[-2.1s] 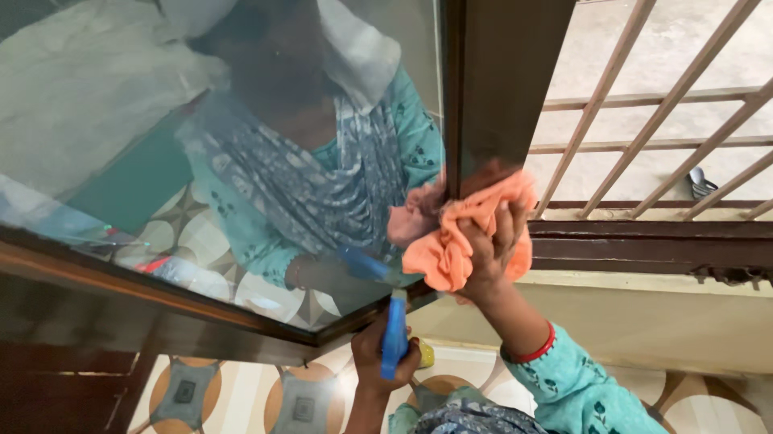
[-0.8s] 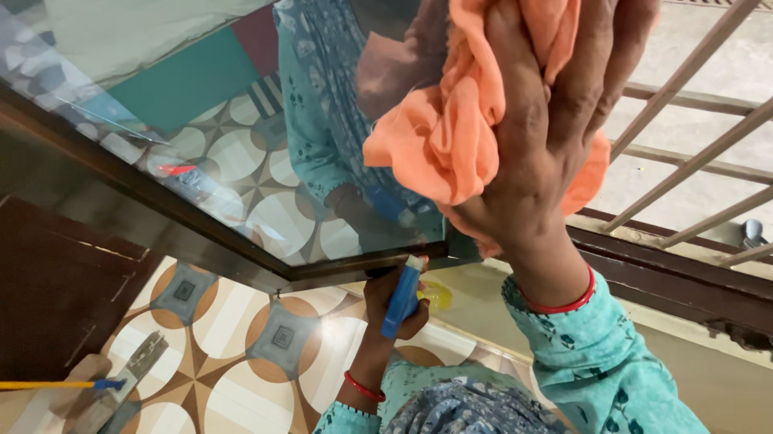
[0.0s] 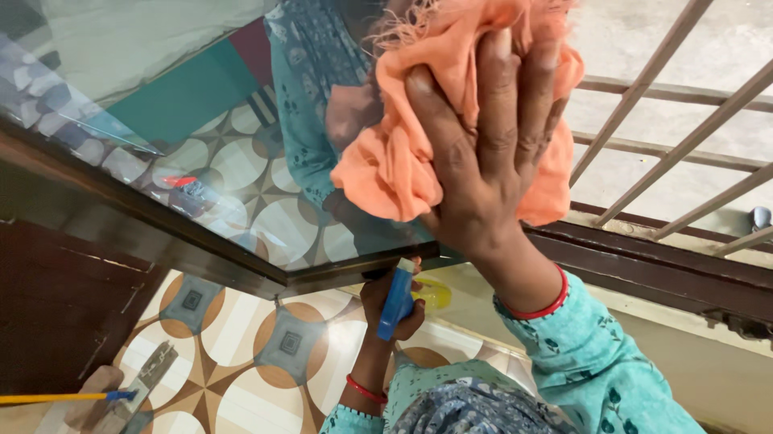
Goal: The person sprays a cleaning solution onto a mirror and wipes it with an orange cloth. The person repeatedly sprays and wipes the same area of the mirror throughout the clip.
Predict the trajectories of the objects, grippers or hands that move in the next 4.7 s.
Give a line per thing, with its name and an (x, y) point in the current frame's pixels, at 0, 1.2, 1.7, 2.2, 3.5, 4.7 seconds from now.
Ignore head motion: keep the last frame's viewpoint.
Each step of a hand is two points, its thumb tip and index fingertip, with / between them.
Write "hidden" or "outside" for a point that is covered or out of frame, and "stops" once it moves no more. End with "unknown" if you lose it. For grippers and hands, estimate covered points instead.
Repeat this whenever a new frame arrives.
orange cloth: (457, 115) (450, 241) (440, 270) (406, 289) (471, 281) (412, 299)
spray bottle with blue nozzle: (406, 298) (400, 314) (351, 334) (322, 346) (346, 342) (337, 360)
left hand: (417, 301)/(415, 273) (412, 314)/(405, 278) (362, 332)/(349, 293) (335, 342)/(326, 306) (358, 337)/(350, 308) (353, 358)/(346, 327)
right hand: (397, 153)/(430, 95) (424, 238)/(439, 224) (396, 274)/(407, 262) (363, 298)/(373, 283) (429, 285)/(444, 272) (382, 307)/(371, 296)

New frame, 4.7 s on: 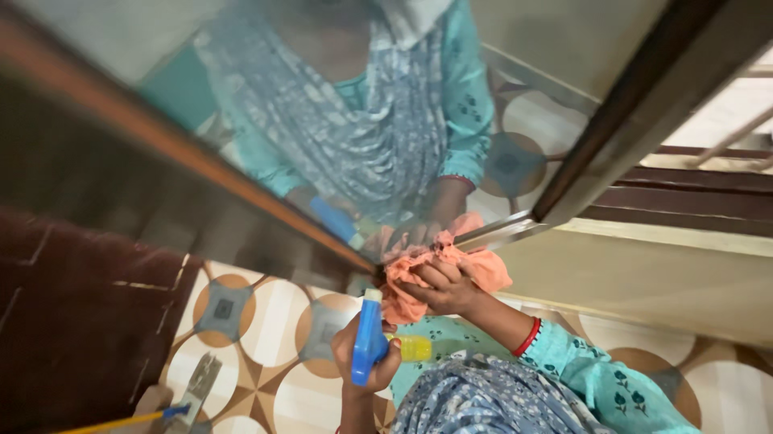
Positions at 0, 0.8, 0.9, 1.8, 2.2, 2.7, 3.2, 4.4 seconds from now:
orange cloth: (441, 274) (481, 264) (469, 267) (358, 154) (362, 130) (393, 159) (428, 213) (507, 129)
spray bottle with blue nozzle: (380, 342) (396, 344) (390, 349) (302, 288) (296, 279) (332, 277) (371, 280) (386, 268)
left hand: (395, 338)/(384, 309) (405, 341)/(388, 300) (400, 343)/(381, 303) (321, 282)/(309, 245) (322, 274)/(319, 258) (355, 276)/(350, 247) (388, 280)/(384, 253) (404, 265)/(387, 227)
right hand: (412, 287)/(401, 277) (433, 276)/(439, 263) (420, 282)/(424, 270) (314, 183)/(314, 143) (313, 150)/(305, 107) (344, 179)/(346, 140) (379, 235)/(380, 202) (456, 152)/(480, 108)

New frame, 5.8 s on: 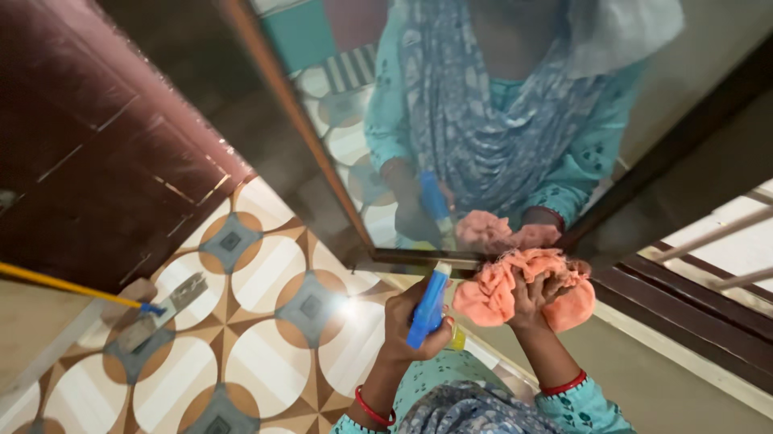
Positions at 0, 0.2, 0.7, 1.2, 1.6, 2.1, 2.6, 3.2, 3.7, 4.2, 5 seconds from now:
orange cloth: (523, 287) (515, 278) (497, 281) (489, 278) (512, 220) (559, 230) (579, 248) (567, 263) (548, 268) (533, 260) (492, 253)
spray bottle with blue nozzle: (434, 317) (416, 315) (398, 317) (407, 323) (410, 324) (414, 319) (425, 318) (448, 296) (474, 289) (444, 299) (399, 338)
left hand: (445, 316)/(443, 278) (427, 312)/(422, 280) (411, 317)/(406, 273) (419, 329)/(421, 283) (428, 328)/(430, 287) (426, 325)/(429, 283) (439, 320)/(441, 280) (468, 305)/(472, 259) (498, 289)/(505, 255) (467, 302)/(477, 258) (421, 342)/(424, 302)
right hand: (485, 275)/(514, 255) (471, 275)/(497, 255) (456, 272)/(476, 252) (453, 271)/(476, 250) (462, 217)/(483, 185) (500, 220)/(530, 189) (503, 230)/(532, 199) (507, 241)/(536, 212) (470, 247)/(495, 216) (452, 242)/(468, 207) (441, 247)/(449, 211)

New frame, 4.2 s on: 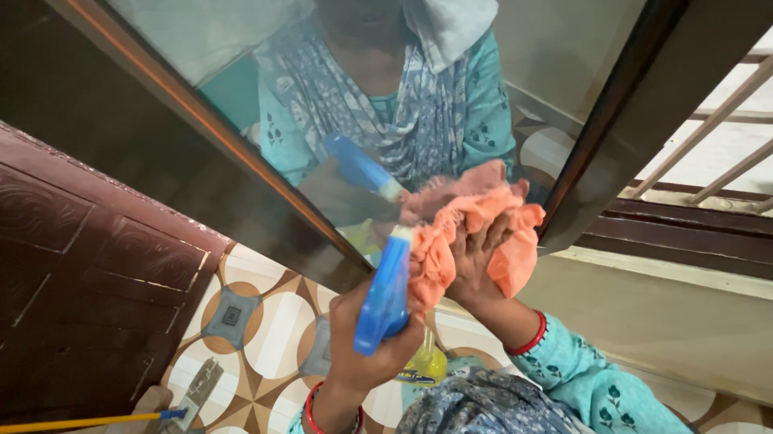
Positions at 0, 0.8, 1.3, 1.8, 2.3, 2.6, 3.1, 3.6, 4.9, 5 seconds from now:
orange cloth: (475, 245) (436, 252) (538, 226) (446, 207) (521, 228) (449, 254) (532, 162) (515, 241) (484, 229) (448, 251)
spray bottle with blue nozzle: (394, 316) (382, 361) (385, 346) (380, 350) (389, 341) (390, 342) (385, 344) (398, 324) (385, 352) (381, 361)
left hand: (416, 310)/(411, 267) (403, 357)/(395, 318) (406, 342)/(393, 302) (403, 343)/(386, 320) (411, 336)/(393, 295) (413, 338)/(392, 303) (406, 345)/(391, 302) (418, 321)/(402, 285) (405, 347)/(388, 314) (404, 352)/(386, 324)
right hand: (400, 254)/(400, 219) (391, 263)/(383, 229) (447, 249)/(446, 218) (406, 228)/(392, 191) (455, 235)/(459, 201) (395, 268)/(385, 236) (457, 195)/(458, 154) (451, 245)/(451, 211) (438, 240)/(433, 206) (419, 265)/(407, 234)

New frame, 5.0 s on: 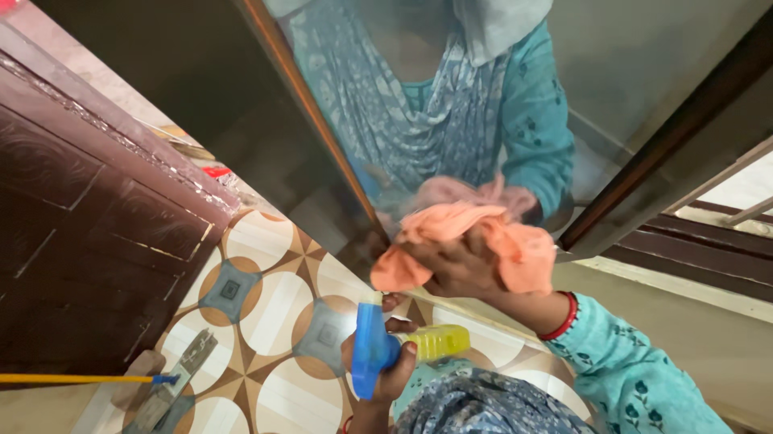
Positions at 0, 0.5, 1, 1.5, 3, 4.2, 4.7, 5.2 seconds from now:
orange cloth: (465, 245) (478, 273) (508, 260) (462, 226) (452, 236) (451, 248) (500, 264) (498, 199)
spray bottle with blue nozzle: (389, 347) (400, 329) (413, 336) (387, 340) (392, 329) (388, 343) (397, 331) (390, 327)
left hand: (412, 341)/(397, 311) (418, 326)/(403, 291) (429, 333)/(419, 293) (406, 337)/(390, 300) (413, 327)/(395, 289) (412, 340)/(395, 308) (414, 331)/(403, 291) (409, 326)/(398, 286)
right hand: (433, 255)/(426, 224) (440, 284)/(437, 257) (463, 280)/(496, 241) (410, 240)/(411, 213) (406, 260)/(379, 237) (388, 262)/(371, 237) (453, 273)/(459, 243) (432, 195)/(449, 170)

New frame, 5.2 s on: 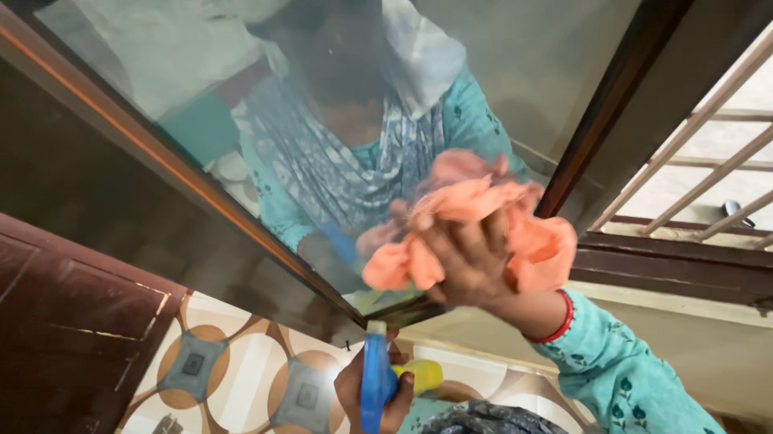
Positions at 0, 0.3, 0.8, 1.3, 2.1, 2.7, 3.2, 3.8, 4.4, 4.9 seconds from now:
orange cloth: (473, 235) (412, 281) (544, 249) (521, 255) (492, 271) (468, 289) (469, 304) (493, 274) (462, 295) (447, 316)
spray bottle with blue nozzle: (385, 377) (367, 379) (390, 372) (428, 356) (436, 367) (421, 376) (397, 367) (393, 359) (371, 360) (327, 349)
left hand: (405, 373)/(387, 332) (389, 372)/(369, 344) (408, 368)/(395, 330) (445, 355)/(431, 311) (452, 363)/(434, 322) (436, 375)/(415, 331) (414, 368)/(401, 323) (412, 360)/(409, 321) (389, 359)/(384, 323) (342, 357)/(355, 313)
right hand: (408, 238)/(422, 215) (353, 302)/(344, 280) (476, 264)/(492, 234) (442, 266)/(450, 234) (421, 276)/(430, 239) (434, 307)/(436, 281) (432, 317)/(426, 295) (440, 293)/(460, 253) (409, 305)/(422, 277) (385, 311)/(391, 293)

